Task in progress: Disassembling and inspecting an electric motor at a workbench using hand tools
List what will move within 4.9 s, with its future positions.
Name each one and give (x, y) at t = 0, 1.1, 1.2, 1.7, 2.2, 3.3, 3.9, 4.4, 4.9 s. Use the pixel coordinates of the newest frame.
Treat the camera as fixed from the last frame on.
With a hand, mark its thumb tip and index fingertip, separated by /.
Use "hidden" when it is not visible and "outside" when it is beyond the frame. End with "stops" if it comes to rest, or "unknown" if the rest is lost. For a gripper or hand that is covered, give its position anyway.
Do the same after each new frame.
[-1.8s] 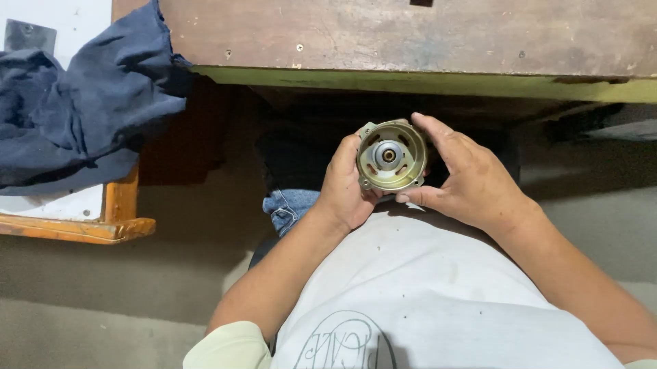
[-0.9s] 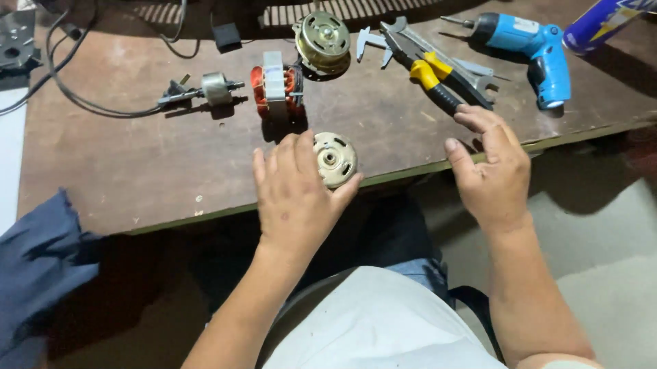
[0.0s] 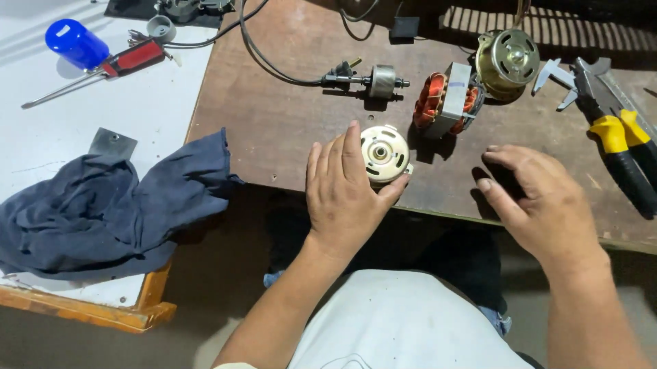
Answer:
left hand: (407, 174)/(354, 127) (410, 181)/(355, 129) (388, 173)/(367, 124) (359, 123)/(402, 143) (360, 125)/(402, 139) (358, 132)/(401, 142) stops
right hand: (484, 186)/(490, 153) (484, 180)/(491, 156) (466, 192)/(469, 156) (396, 199)/(410, 130) (397, 197)/(406, 136) (394, 200)/(407, 131) stops

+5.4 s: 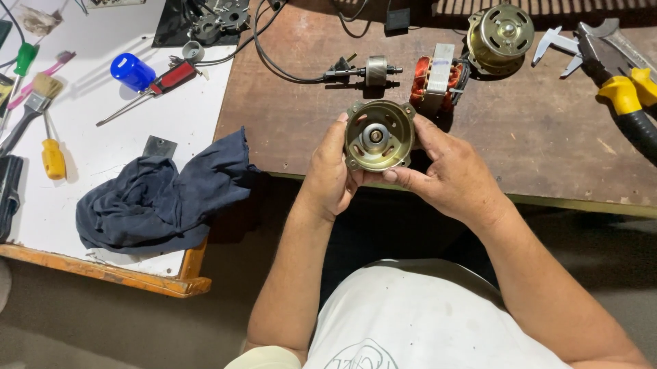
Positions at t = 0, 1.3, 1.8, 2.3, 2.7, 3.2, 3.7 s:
brass motor end cover: (379, 135) (379, 132) (380, 132) (379, 135) (378, 136) (389, 145) (409, 155)
left hand: (348, 114)/(390, 119) (351, 116)/(376, 118) (354, 119)/(377, 123) (345, 127)/(357, 106) (346, 132)/(367, 110) (346, 136)/(367, 117) (437, 193)/(401, 121)
right hand: (385, 175)/(396, 112) (389, 158)/(391, 114) (393, 153)/(390, 115) (393, 152)/(392, 118) (390, 156)/(394, 116) (412, 140)/(407, 119) (429, 156)/(425, 130)

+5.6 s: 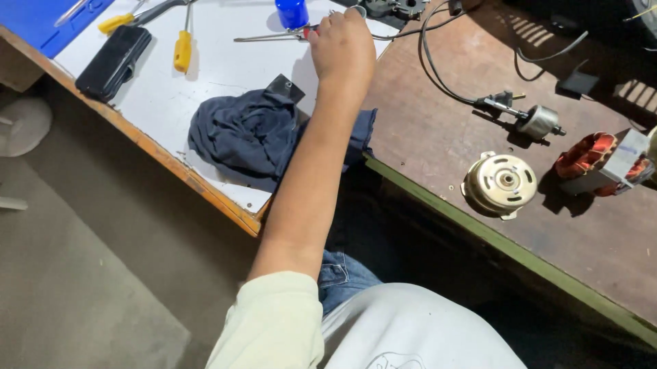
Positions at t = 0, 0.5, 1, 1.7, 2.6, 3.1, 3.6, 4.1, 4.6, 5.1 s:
red and black handled flathead screwdriver: (298, 35) (303, 52) (526, 180) (618, 281) (560, 253) (528, 250) (587, 289) (574, 257) (579, 241) (532, 259)
left hand: (352, 41)/(353, 25) (330, 44)/(341, 21) (562, 155)/(567, 155) (489, 223)/(516, 145) (526, 226)/(492, 166) (525, 222)/(492, 164) (509, 220)/(492, 166) (509, 228)/(504, 158) (518, 234)/(498, 166) (523, 233)/(497, 165)

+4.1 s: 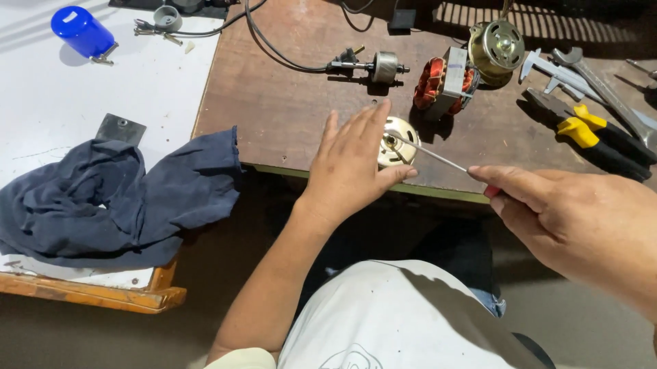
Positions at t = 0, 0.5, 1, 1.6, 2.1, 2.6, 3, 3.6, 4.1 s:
red and black handled flathead screwdriver: (468, 170) (466, 156) (440, 188) (483, 195) (480, 165) (468, 154) (443, 184) (528, 166) (531, 151)
left hand: (414, 165)/(383, 104) (424, 167)/(381, 113) (427, 164)/(379, 112) (400, 168)/(371, 104) (417, 158)/(378, 106) (422, 161)/(378, 117) (425, 156)/(378, 114) (417, 158)/(375, 115) (409, 162)/(371, 112)
right hand: (501, 198)/(476, 166) (501, 179)/(468, 157) (463, 238)/(449, 196) (513, 237)/(492, 192) (511, 197)/(488, 162) (499, 177)/(471, 153) (460, 233)/(450, 189) (540, 190)/(537, 162) (540, 157)/(546, 140)

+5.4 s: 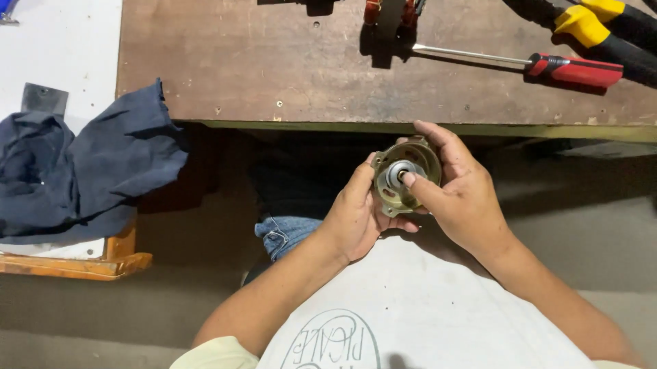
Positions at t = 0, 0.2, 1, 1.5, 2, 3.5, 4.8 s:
brass motor end cover: (408, 176) (408, 187) (404, 192) (408, 190) (407, 191) (400, 199) (418, 190)
left hand: (376, 155)/(416, 160) (381, 162)/(420, 180) (381, 171)/(414, 189) (373, 164)/(418, 195) (376, 166)/(408, 178) (393, 192)/(397, 178) (383, 192)/(412, 176)
right hand: (408, 176)/(415, 127) (404, 179)/(408, 140) (412, 187)/(409, 152) (424, 179)/(410, 149) (432, 168)/(415, 153) (428, 181)/(412, 165) (425, 189)/(437, 193)

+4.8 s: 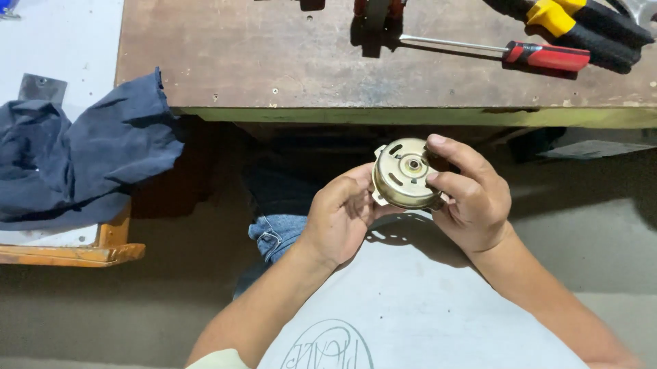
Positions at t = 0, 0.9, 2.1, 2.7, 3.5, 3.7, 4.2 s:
brass motor end cover: (409, 173) (394, 168) (396, 178) (373, 106) (347, 60) (343, 63) (344, 66)
red and black handled flathead screwdriver: (502, 50) (502, 50) (502, 50) (500, 47) (503, 19) (524, 37) (526, 50)
left hand: (376, 177)/(403, 162) (395, 181)/(388, 171) (406, 187)/(397, 173) (370, 130)/(359, 97) (367, 95)/(329, 27) (366, 93)/(323, 30) (371, 103)/(326, 33)
right hand: (415, 172)/(427, 174) (407, 179)/(414, 135) (409, 172)/(409, 140) (521, 63)/(535, 19) (462, 37)/(478, 0) (509, 62)/(515, 26) (576, 35)/outside

